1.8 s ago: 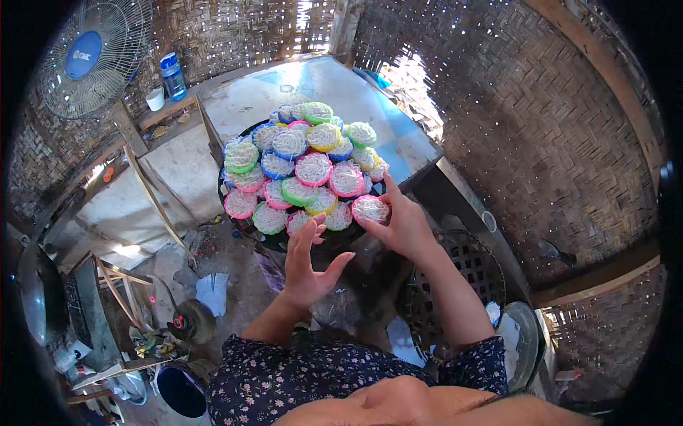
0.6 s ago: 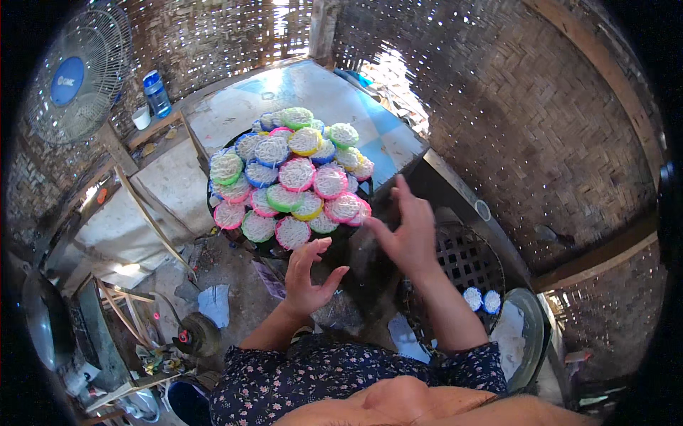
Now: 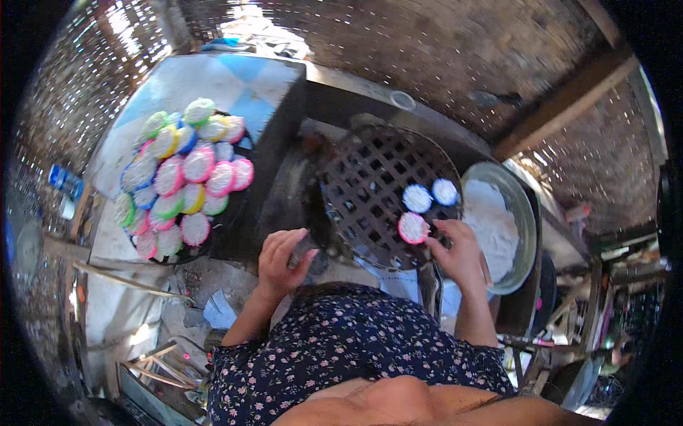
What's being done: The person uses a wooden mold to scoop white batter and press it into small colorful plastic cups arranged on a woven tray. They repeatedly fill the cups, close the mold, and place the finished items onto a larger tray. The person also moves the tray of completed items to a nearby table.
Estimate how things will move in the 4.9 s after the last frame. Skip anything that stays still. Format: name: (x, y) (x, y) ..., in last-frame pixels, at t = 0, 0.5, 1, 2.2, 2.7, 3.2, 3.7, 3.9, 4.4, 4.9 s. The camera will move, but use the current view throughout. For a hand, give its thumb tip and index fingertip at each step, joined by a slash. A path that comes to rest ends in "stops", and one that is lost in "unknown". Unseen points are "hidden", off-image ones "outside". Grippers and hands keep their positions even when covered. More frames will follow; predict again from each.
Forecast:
pink plastic cup of white batter: (413, 227) (407, 234) (353, 242) (177, 234) stops
blue plastic cup of white batter: (445, 192) (445, 192) (445, 192) (445, 192) (445, 192) (445, 192) (445, 192) (434, 190) (373, 138) (147, 248)
left hand: (312, 251)/(304, 233) (334, 265)/(329, 243) (336, 251)/(329, 223) (195, 250)/(179, 243) (198, 249)/(177, 245) (198, 243)/(173, 245) (194, 244)/(166, 247) (191, 253)/(161, 263) (226, 255)/(213, 260) (239, 254)/(233, 256)
right hand: (430, 243)/(439, 224) (400, 244)/(427, 206) (359, 251)/(376, 195) (195, 246)/(178, 202) (199, 247)/(182, 212) (343, 168)/(367, 125) (455, 205)/(474, 182) (431, 208)/(442, 170) (380, 159)/(373, 115) (163, 258)/(136, 232)

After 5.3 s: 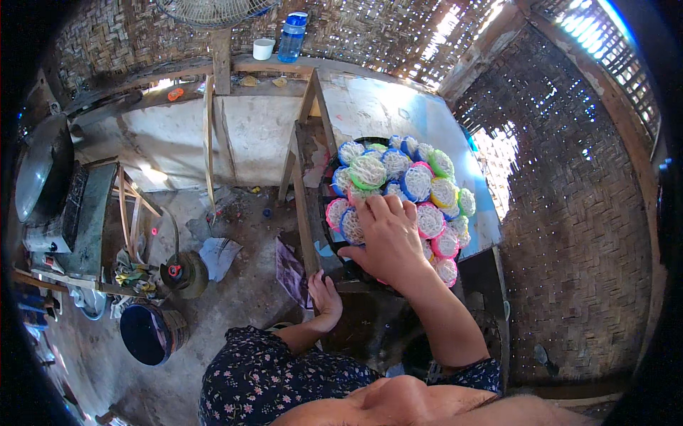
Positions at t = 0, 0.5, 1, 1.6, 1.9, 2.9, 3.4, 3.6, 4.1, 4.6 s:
blue plastic cup of white batter: hidden hidden hidden (467, 378) (468, 379) (499, 293) (419, 201) (388, 209) (367, 208) (386, 205)
right hand: (347, 250)/(359, 202) (347, 247)/(359, 202) (427, 272)/(458, 226) (442, 394)/(476, 375) (453, 384)/(489, 370) (496, 307)/(512, 279) (420, 217)/(430, 168) (389, 230)/(397, 172) (362, 225)/(373, 172) (399, 230)/(431, 173)

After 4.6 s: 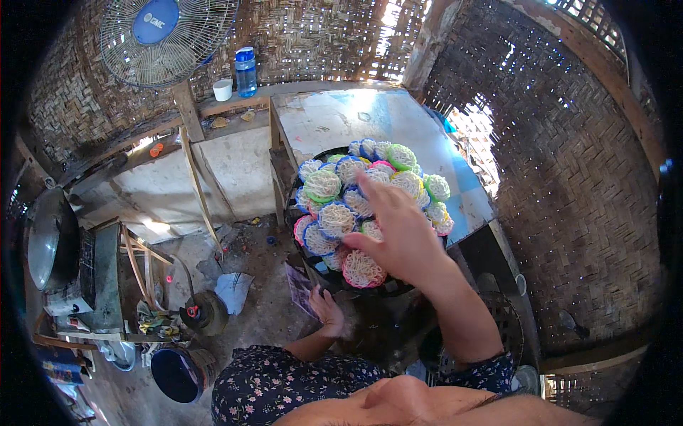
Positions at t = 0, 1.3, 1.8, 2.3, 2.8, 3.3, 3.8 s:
round woven bamboo tray: hidden (472, 350) (476, 335) hidden hidden hidden hidden
left hand: (326, 291)/(317, 286) (375, 340)/(377, 340) (434, 325)/(431, 327) outside outside unknown
right hand: (353, 235)/(367, 173) (455, 404)/(450, 400) (423, 408)/(430, 399) outside unknown

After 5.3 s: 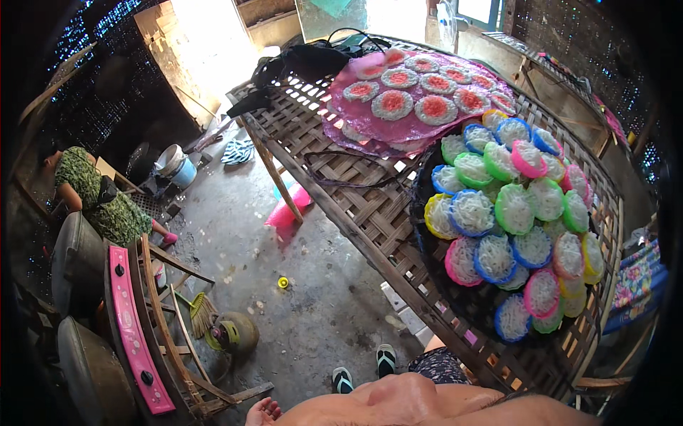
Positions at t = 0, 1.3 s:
left hand: (266, 400)/(269, 400) (361, 177)/(370, 181)
right hand: (436, 313)/(439, 314) (581, 308)/(575, 303)

